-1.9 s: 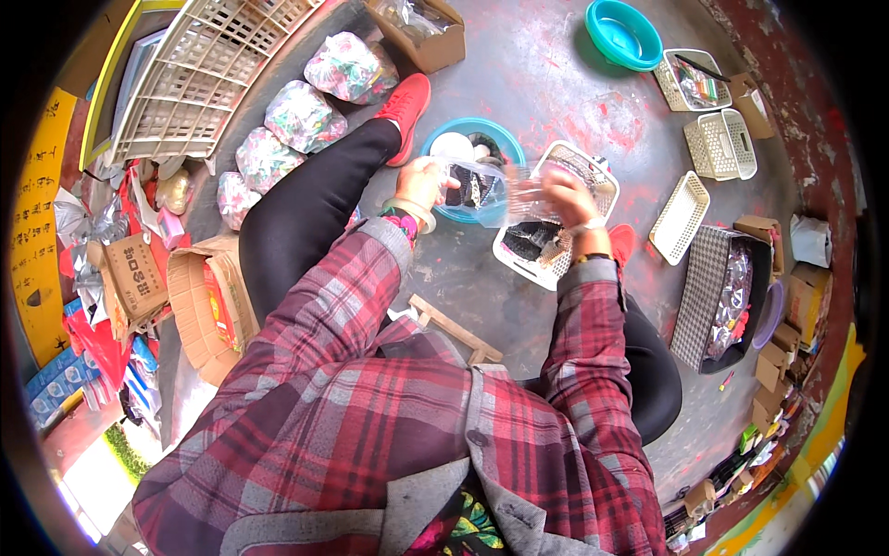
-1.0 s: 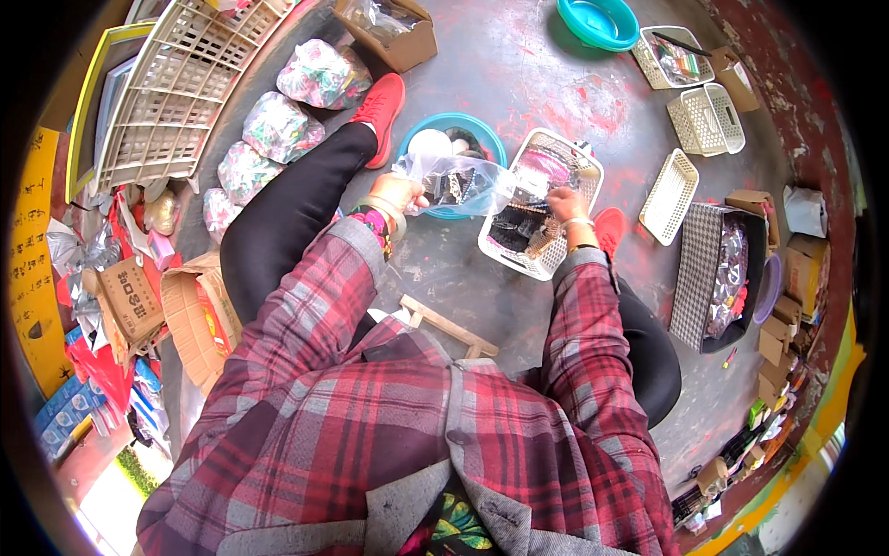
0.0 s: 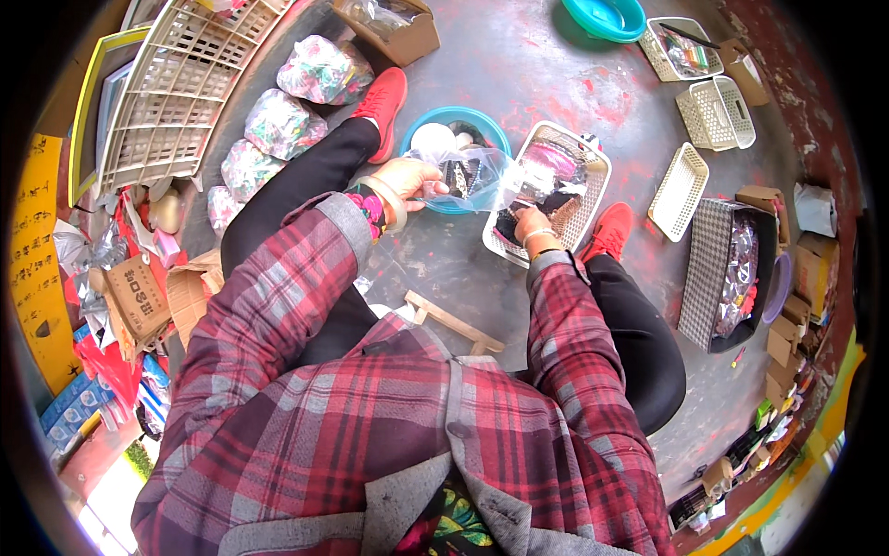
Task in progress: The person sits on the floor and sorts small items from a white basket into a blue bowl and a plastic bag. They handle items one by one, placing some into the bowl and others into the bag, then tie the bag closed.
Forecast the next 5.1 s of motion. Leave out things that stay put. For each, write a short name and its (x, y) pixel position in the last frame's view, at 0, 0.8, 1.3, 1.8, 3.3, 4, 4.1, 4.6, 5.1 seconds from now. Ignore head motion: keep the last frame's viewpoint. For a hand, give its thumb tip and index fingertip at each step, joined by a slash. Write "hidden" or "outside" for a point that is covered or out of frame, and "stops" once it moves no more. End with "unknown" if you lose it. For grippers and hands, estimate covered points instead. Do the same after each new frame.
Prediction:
bunch of black hair combs: (510, 225) (514, 220) (568, 201) (471, 187) (471, 178) (477, 170) (485, 168) stops
left hand: (441, 172)/(441, 177) (435, 172)/(436, 172) (438, 176)/(439, 176) (435, 161)/(446, 161) (423, 161)/(429, 166) (424, 158)/(430, 162) (429, 157)/(434, 162) (431, 160)/(434, 164) (439, 162)/(441, 166)
right hand: (520, 224)/(517, 219) (522, 239)/(523, 226) (589, 195)/(586, 185) (478, 179)/(475, 177) (503, 176)/(513, 146) (537, 215)/(542, 210) (532, 223)/(545, 213) (539, 228)/(538, 221) (558, 209)/(556, 203)

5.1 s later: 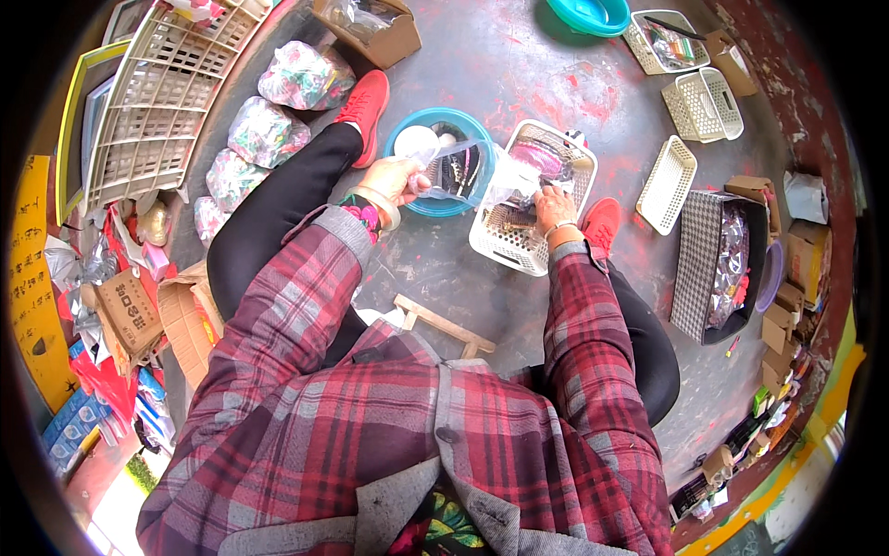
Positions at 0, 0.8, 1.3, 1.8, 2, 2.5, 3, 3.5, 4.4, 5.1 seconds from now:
second bunch of dark hair combs: (553, 190) (550, 183) (562, 186) (568, 161) (481, 154) (425, 167) (436, 177) (431, 177) (440, 185) hidden
right hand: (542, 206)/(540, 200) (559, 191)/(554, 179) (580, 193)/(569, 172) (574, 174)/(578, 152) (500, 165)/(503, 135) (440, 182)/(449, 166) (453, 188)/(458, 181) (459, 196)/(459, 195) (541, 160)/(535, 155) (523, 214)/(523, 208)

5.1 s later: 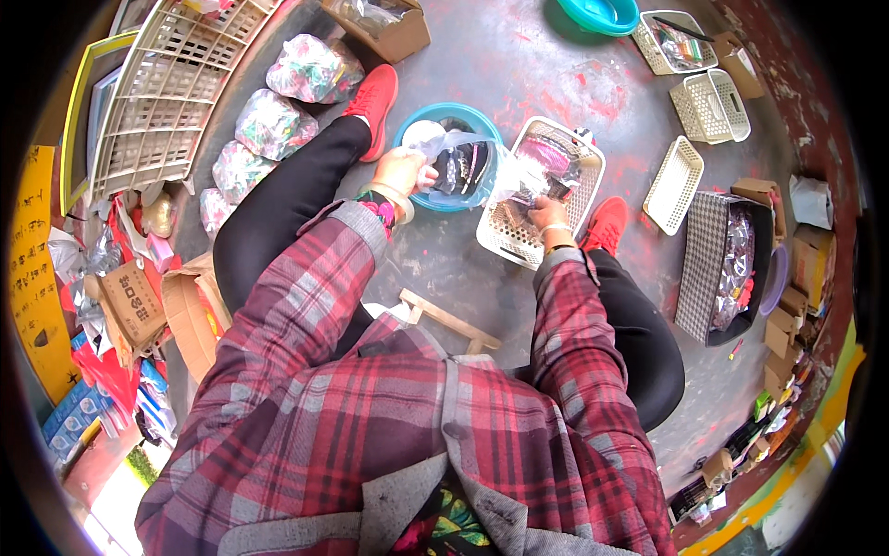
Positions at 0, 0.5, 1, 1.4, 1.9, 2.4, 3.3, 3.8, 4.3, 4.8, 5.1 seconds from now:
silver and gold metal hair combs: (550, 222) (550, 222) (550, 222) (550, 222) (549, 218) (548, 215) (549, 230) (530, 228) (529, 225) (494, 196) (451, 191)
left hand: (424, 158)/(427, 159) (429, 158)/(432, 159) (428, 160)/(431, 162) (430, 159)/(434, 161) (429, 161)/(434, 161) (430, 162)/(436, 163) (436, 162)/(442, 163) (435, 162)/(440, 163) (436, 163)/(441, 164) (456, 155)/(455, 167) (453, 171)/(451, 166)
right hand: (533, 212)/(533, 205) (523, 216)/(523, 212) (518, 218)/(525, 214) (508, 225)/(513, 215) (526, 220)/(528, 206) (539, 230)/(538, 217) (561, 247)/(553, 241) (546, 230)/(540, 215) (542, 228)/(541, 221) (507, 188)/(502, 182) (483, 201)/(476, 197)

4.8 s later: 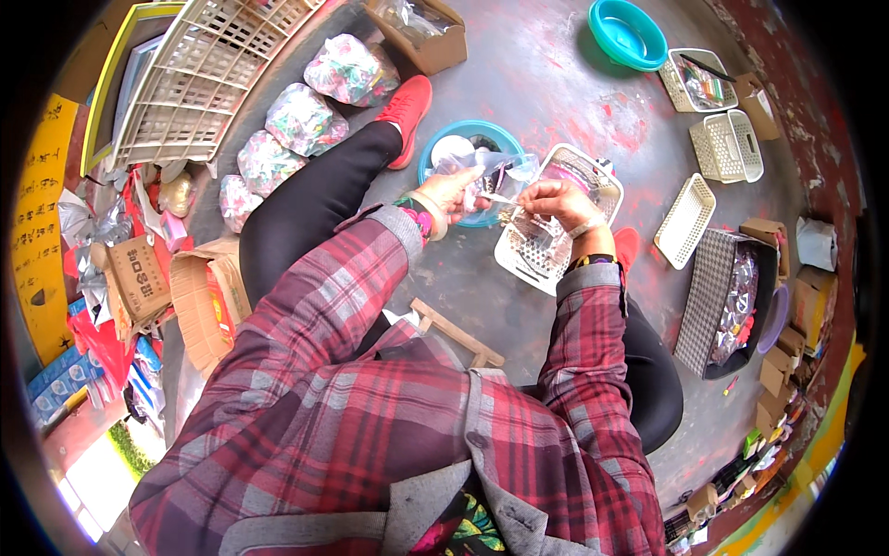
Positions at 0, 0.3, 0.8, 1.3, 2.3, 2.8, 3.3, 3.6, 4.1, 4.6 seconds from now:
silver and gold metal hair combs: (520, 215) (479, 207) (472, 194) (473, 192) (486, 192) (492, 191) (502, 191) (501, 189) (498, 189) (498, 195)
hair comb in clear wrapper: hidden hidden hidden hidden hidden (546, 218) (546, 218) (546, 218) (562, 237) (554, 222)
left hand: (483, 172)/(480, 183) (478, 188)/(476, 182) (466, 179)/(467, 173) (474, 172)/(476, 167) (455, 167)/(461, 168) (459, 168)/(462, 171) (462, 170)/(466, 174) (462, 170)/(467, 175) (461, 172)/(465, 175) (471, 172)/(473, 174)
right hand: (529, 208)/(525, 203) (505, 219)/(499, 215) (520, 206)/(520, 199) (488, 179)/(491, 179) (494, 193)/(493, 184) (582, 207)/(577, 203) (539, 236)/(571, 239) (539, 242)/(568, 238) (562, 250)/(564, 255) (565, 243)/(563, 236)

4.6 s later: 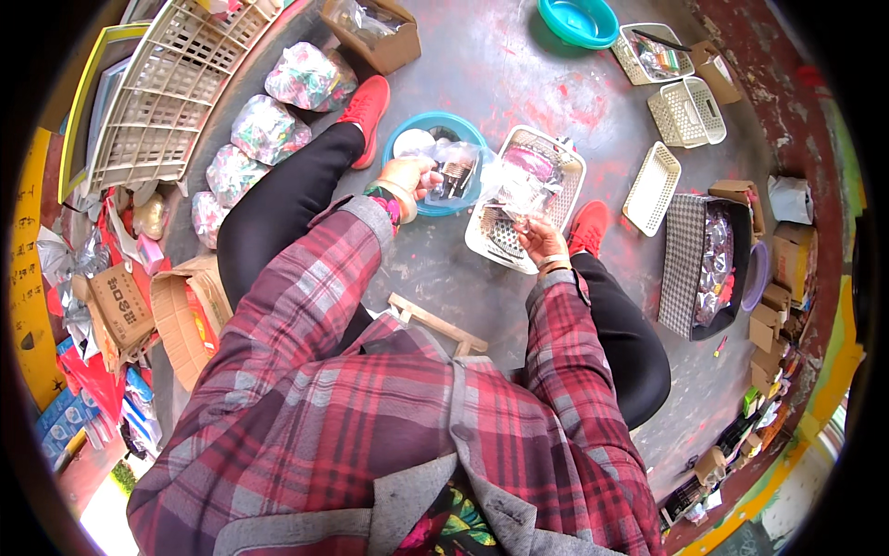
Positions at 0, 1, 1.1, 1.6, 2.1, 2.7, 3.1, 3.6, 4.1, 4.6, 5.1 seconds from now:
clear plastic bag: (456, 171) (443, 169) (436, 170) (448, 171) (453, 168) (452, 168) (451, 169) stops
hair comb in clear wrapper: (520, 203) (445, 169) (439, 168) (454, 163) hidden hidden hidden hidden hidden hidden hidden
bunch of black and gold wire hair combs: (503, 223) (503, 223) (503, 223) (503, 223) (503, 223) (502, 216) (506, 209) (518, 186) (497, 188) (477, 160) (515, 148)
left hand: (432, 162)/(435, 164) (409, 157)/(417, 158) (406, 158)/(414, 159) (411, 165)/(418, 162) (416, 165)/(424, 162) (416, 164)/(424, 162) (412, 158)/(419, 158) (433, 161)/(435, 161) (441, 166)/(437, 158) (445, 170)/(446, 159) (435, 161)/(436, 157)
right hand: (533, 221)/(530, 216) (438, 181)/(442, 181) (460, 166)/(460, 171) (505, 244)/(514, 242) (509, 229)/(508, 225) (511, 224)/(505, 207) (522, 217)/(522, 213) (534, 202)/(527, 193) (509, 182)/(503, 180) (491, 146)/(494, 153) (524, 140)/(523, 139)

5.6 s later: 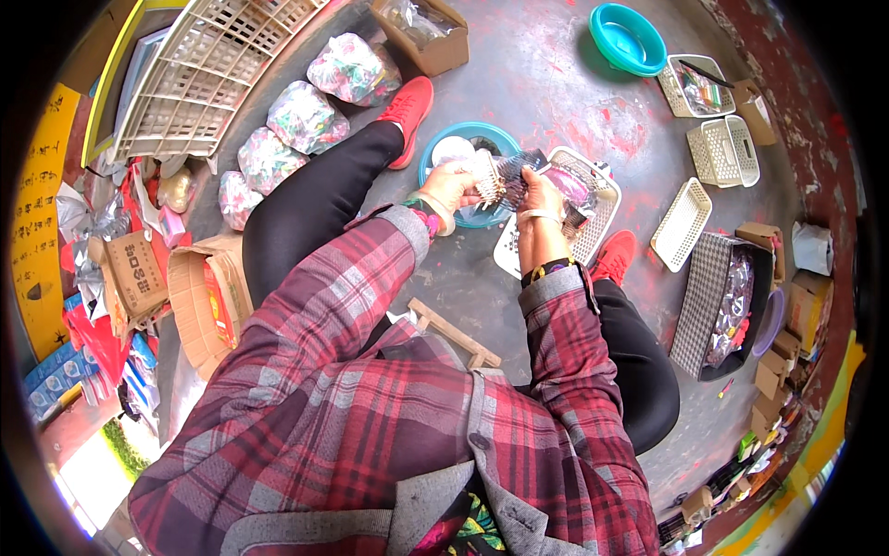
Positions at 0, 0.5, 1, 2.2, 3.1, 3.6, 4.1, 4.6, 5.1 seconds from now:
clear plastic bag: (492, 192) (490, 192) (482, 189) (485, 185) (483, 177) (478, 195) (471, 199) (473, 198) (460, 201)
bunch of black and gold wire hair combs: (513, 177) (516, 172) (500, 180) (482, 184) (480, 172) (475, 189) (470, 184) (469, 191) (457, 197)
left hand: (480, 174)/(483, 166) (474, 169)/(475, 164) (484, 182)/(487, 177) (452, 167)/(458, 162) (436, 155)/(440, 159) (444, 169)/(446, 163) (456, 180)/(459, 171) (433, 176)/(436, 169) (438, 188)/(450, 182)
right hand: (526, 165)/(524, 167) (543, 166)/(542, 169) (510, 189)/(503, 173) (515, 186)/(518, 189) (547, 168)/(547, 167) (532, 173)/(534, 161) (497, 176)/(499, 169) (497, 190)/(499, 198) (466, 184)/(471, 185)

